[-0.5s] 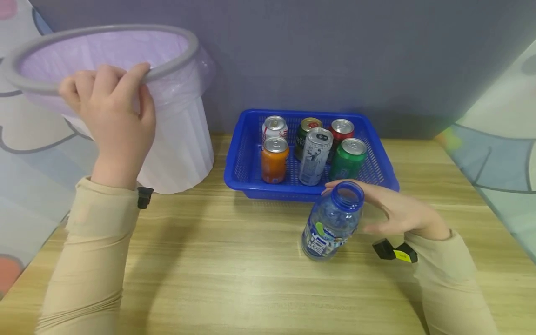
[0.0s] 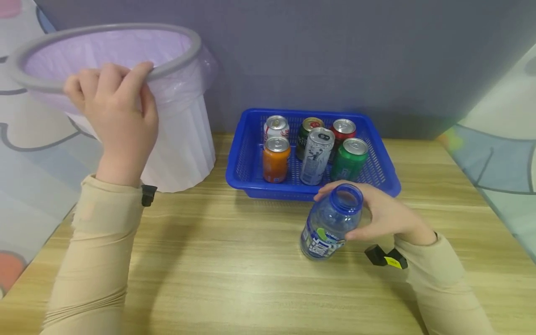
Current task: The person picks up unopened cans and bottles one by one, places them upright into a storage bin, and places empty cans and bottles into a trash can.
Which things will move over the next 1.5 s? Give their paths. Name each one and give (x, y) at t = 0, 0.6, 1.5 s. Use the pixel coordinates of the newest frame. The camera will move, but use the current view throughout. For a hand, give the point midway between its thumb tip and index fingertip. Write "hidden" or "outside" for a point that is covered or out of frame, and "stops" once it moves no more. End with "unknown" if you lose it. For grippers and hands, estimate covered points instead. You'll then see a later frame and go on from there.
clear plastic bottle with blue label: (331, 224) (329, 224) (338, 204)
right hand: (336, 219) (333, 218) (344, 189)

